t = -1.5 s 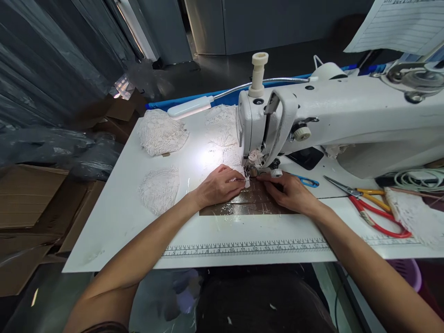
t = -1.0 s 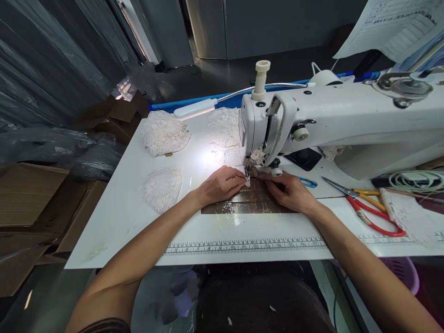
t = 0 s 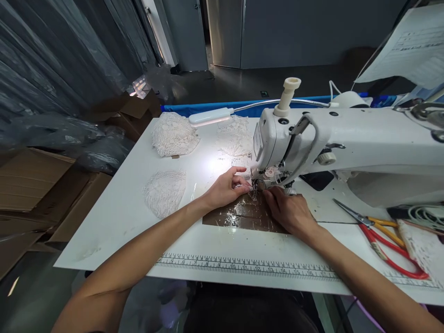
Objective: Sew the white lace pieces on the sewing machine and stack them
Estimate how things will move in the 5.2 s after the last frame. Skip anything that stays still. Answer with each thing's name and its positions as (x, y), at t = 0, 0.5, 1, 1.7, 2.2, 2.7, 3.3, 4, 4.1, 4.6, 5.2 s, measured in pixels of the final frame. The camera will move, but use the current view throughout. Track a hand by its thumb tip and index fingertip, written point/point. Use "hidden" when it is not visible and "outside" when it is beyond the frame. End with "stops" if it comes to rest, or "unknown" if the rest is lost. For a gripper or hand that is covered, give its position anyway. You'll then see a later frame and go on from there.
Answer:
white lace piece: (241, 173) (242, 172) (240, 177) (243, 188) (243, 185) (242, 176) stops
blue thread snips: (270, 191) (251, 186) (266, 202) (310, 196) stops
left hand: (250, 190)/(248, 173) (246, 190)/(246, 170) (252, 203)/(248, 192) (250, 183)/(249, 185) (249, 221)/(251, 215) (250, 191)/(251, 192) (251, 198)/(251, 199) (250, 198)/(252, 198) (250, 198)/(253, 198) (249, 198)/(249, 200) (248, 198)/(248, 200)
right hand: (266, 193)/(267, 197) (254, 190)/(257, 191) (268, 207)/(268, 205) (285, 197)/(278, 194) (280, 199)/(273, 198) (263, 206)/(252, 198) (269, 201)/(256, 193) (266, 202)/(253, 192) (266, 202)/(253, 193) (267, 201)/(253, 193) (269, 206)/(256, 195)

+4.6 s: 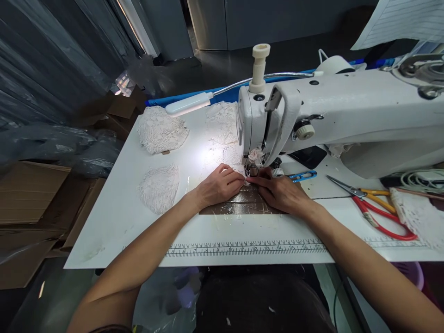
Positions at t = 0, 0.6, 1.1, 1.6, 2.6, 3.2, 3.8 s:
left hand: (242, 185)/(242, 187) (241, 184)/(242, 187) (241, 186)/(243, 187) (241, 190)/(243, 189) (243, 193)/(246, 189) (242, 193)/(244, 183) (243, 192)/(245, 175)
right hand: (260, 186)/(247, 179) (263, 190)/(249, 181) (262, 192)/(247, 185) (259, 192)/(246, 184) (257, 193)/(246, 185) (258, 189)/(246, 180) (267, 169)/(264, 174)

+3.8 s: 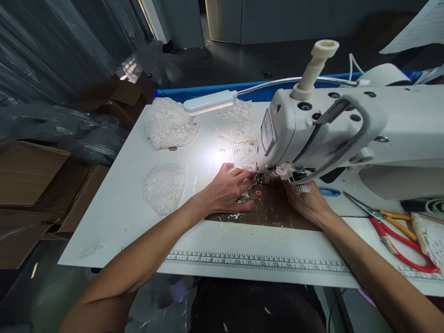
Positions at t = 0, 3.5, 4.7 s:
white lace piece: hidden (241, 214) (260, 239)
left hand: (254, 201)/(257, 183) (181, 193)/(175, 173) (263, 225)/(267, 219)
right hand: (283, 180)/(277, 184) (260, 247)/(255, 231) (270, 241)/(255, 224)

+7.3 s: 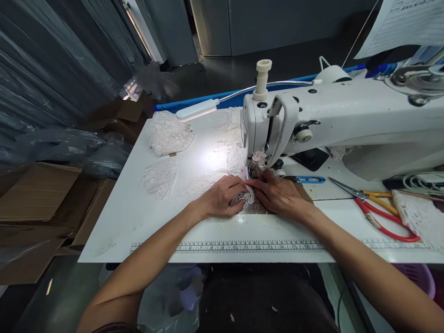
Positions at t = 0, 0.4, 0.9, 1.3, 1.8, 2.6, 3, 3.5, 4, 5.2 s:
white lace piece: (234, 192) (233, 191) (234, 192) (234, 191) (233, 190) (231, 189) (231, 188) (232, 183) (231, 181) (232, 179)
left hand: (246, 201)/(249, 195) (247, 197)/(248, 197) (245, 198)/(247, 201) (245, 197)/(249, 197) (245, 197)/(249, 197) (245, 194)/(247, 188) (245, 193)/(248, 186) (245, 186)/(250, 181) stops
right hand: (256, 190)/(247, 182) (257, 192)/(246, 183) (263, 191)/(252, 181) (264, 192)/(251, 183) (266, 198)/(250, 192) (262, 201)/(249, 197) (262, 201)/(249, 197) (260, 198)/(248, 192) (261, 197)/(249, 192) (261, 197)/(247, 188)

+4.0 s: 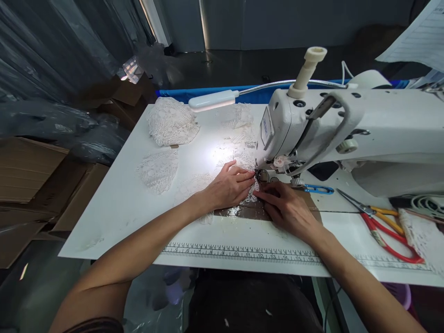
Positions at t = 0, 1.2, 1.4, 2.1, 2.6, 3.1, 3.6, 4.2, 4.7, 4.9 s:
white lace piece: (236, 182) (237, 181) (236, 179) (240, 176) (240, 176) (240, 172) stops
blue thread snips: (315, 189) (315, 189) (315, 189) (315, 189) (308, 190) (315, 198) (272, 186) (259, 178) stops
left hand: (251, 189)/(257, 184) (252, 189)/(255, 186) (253, 184)/(255, 181) (252, 183)/(252, 182) (253, 196)/(254, 197) (246, 188)/(253, 196) (258, 181)/(253, 171) (252, 180)/(251, 165) stops
right hand: (267, 203)/(255, 195) (267, 202)/(254, 191) (266, 197)/(254, 186) (282, 187)/(279, 184) (312, 195)/(305, 184) (307, 197)/(307, 203) (272, 191)/(272, 195) (261, 180)/(262, 181) stops

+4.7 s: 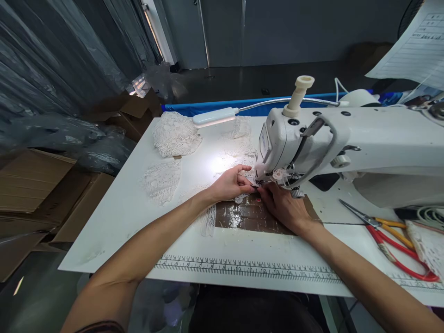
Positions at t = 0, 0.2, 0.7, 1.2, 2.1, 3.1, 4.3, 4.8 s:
blue thread snips: (259, 188) (260, 188) (281, 205) (297, 199) (317, 203) stops
left hand: (255, 192)/(254, 173) (256, 193)/(255, 176) (254, 199)/(255, 195) (249, 204)/(252, 199) (253, 206)/(253, 203) (256, 195)/(257, 196) (255, 198)/(255, 199) (255, 200)/(256, 201)
right hand: (262, 190)/(265, 190) (260, 191)/(262, 191) (283, 210)/(282, 208) (295, 204)/(288, 198) (282, 242)/(269, 240) (280, 201)/(269, 197) (270, 200)/(258, 193) (274, 199)/(262, 190)

